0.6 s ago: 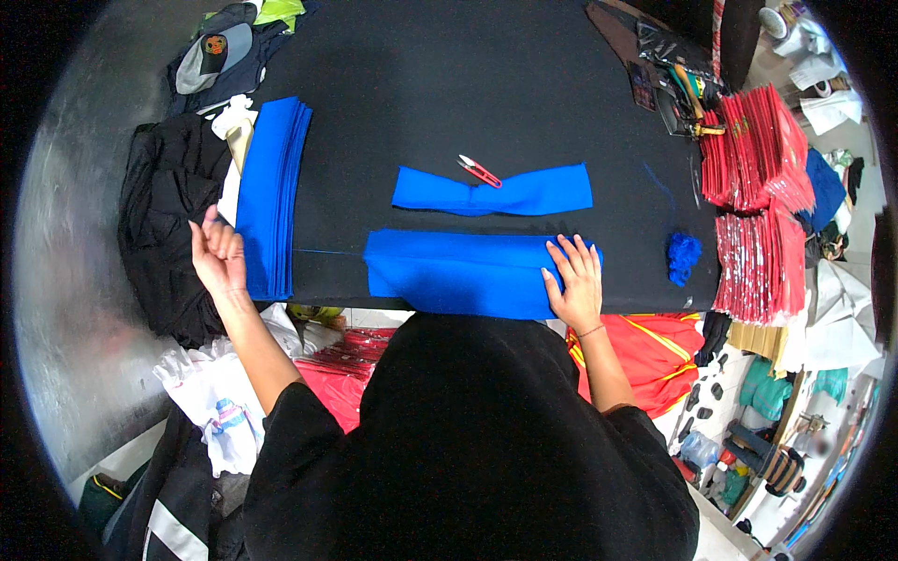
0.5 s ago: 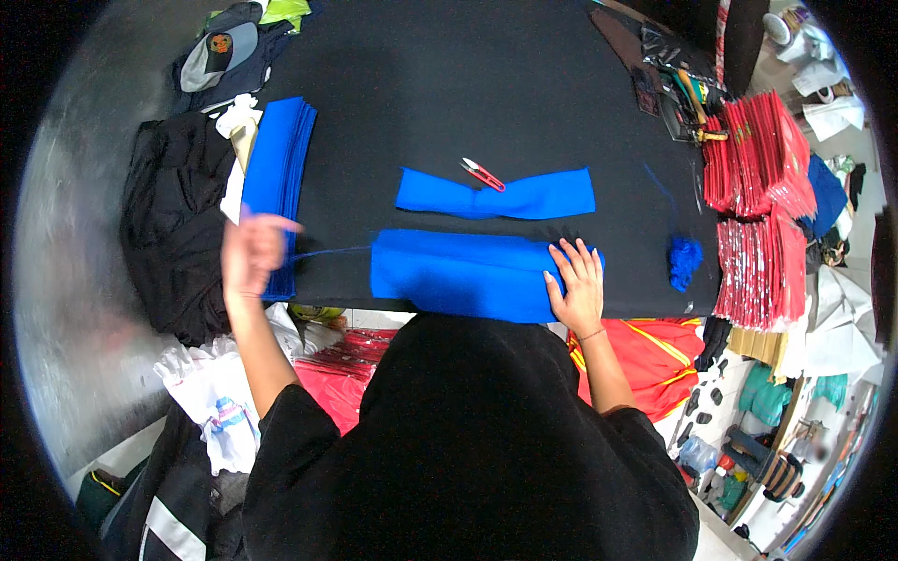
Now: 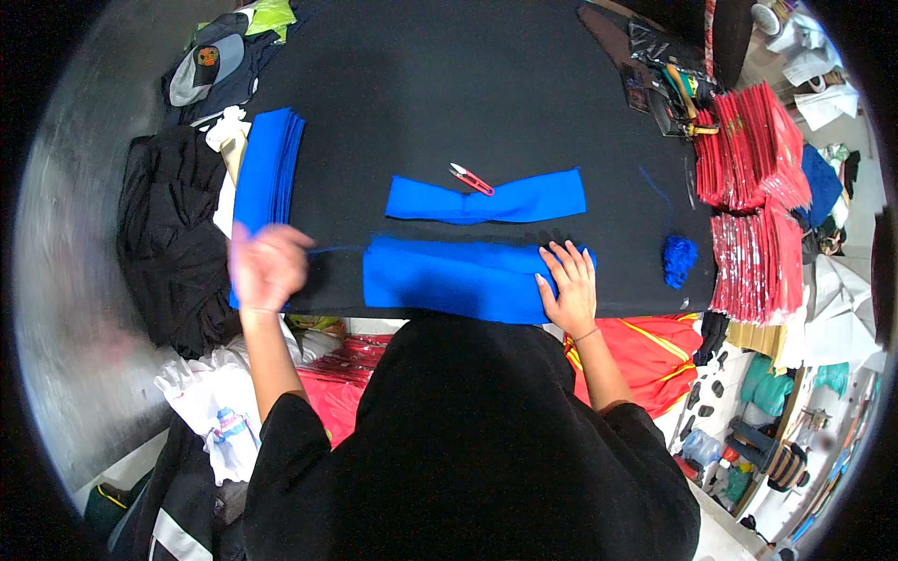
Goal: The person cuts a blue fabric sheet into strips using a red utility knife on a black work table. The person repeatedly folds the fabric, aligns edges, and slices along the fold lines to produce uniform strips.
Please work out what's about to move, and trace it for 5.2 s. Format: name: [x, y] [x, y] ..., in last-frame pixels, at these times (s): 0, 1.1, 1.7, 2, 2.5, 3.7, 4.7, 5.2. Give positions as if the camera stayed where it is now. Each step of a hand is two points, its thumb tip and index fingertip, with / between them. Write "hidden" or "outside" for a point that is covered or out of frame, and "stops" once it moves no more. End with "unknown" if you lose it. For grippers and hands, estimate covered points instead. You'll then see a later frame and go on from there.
wide blue fabric sheet: [474, 279] hidden [461, 278] [462, 278] [455, 279] [443, 268] [431, 262] [456, 272]
loose blue thread: [323, 250] hidden [262, 227] [311, 242] [289, 247] [296, 242] [316, 220] hidden
left hand: [246, 239]/[281, 245] [290, 223]/[306, 244] [196, 236]/[251, 210] [241, 224]/[286, 260] [192, 231]/[234, 234] [201, 230]/[245, 237] [280, 201]/[319, 206] [399, 251]/[382, 268]

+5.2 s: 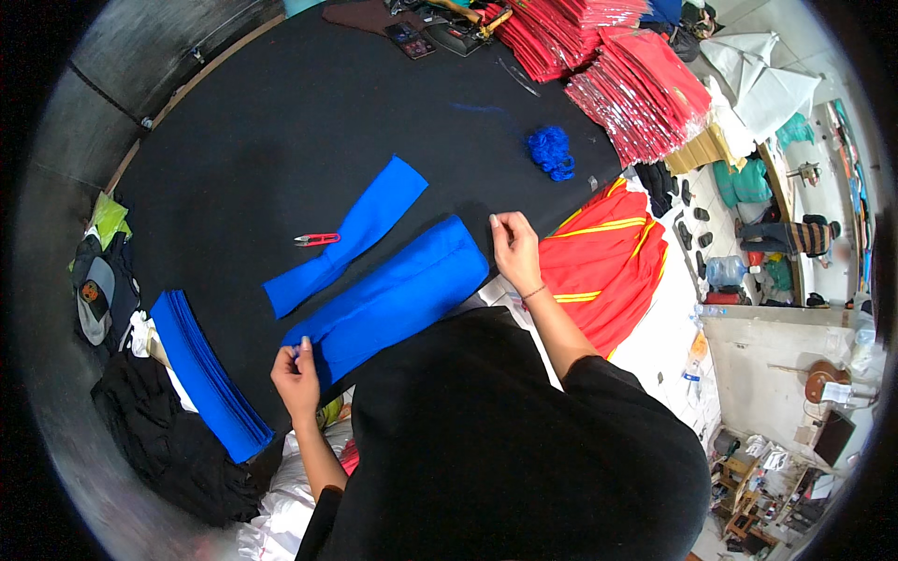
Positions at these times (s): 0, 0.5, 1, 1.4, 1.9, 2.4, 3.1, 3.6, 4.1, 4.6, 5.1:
wide blue fabric sheet: [390, 302] [383, 300] [392, 297] [380, 310] [377, 314] [366, 326] [366, 326] [366, 326] [358, 331] [365, 334] [365, 334]
red thread snips: [317, 240] [317, 240] [317, 240] [317, 240] [317, 240] [317, 240] [310, 245] [310, 225] [478, 215] [479, 233] [475, 234]
loose blue thread: hidden hidden hidden hidden hidden [403, 249] [566, 168] [575, 164] hidden hidden hidden
left hand: [303, 341]/[303, 362] [333, 339]/[314, 363] [336, 341]/[315, 363] [261, 359]/[266, 378] [144, 442]/[144, 433] [392, 255]/[413, 238] [310, 257]/[306, 231] [309, 234]/[300, 234] [461, 231]/[444, 217] [474, 266]/[446, 227] [475, 254]/[449, 225]
right hand: [489, 224]/[490, 223] [456, 253]/[464, 251] [477, 235]/[481, 233] [425, 283]/[411, 260] [404, 282]/[396, 259] [416, 261]/[420, 256] [569, 166]/[572, 155] [585, 165]/[587, 144] [482, 231]/[477, 208] [474, 227]/[494, 245] [467, 229]/[490, 244]

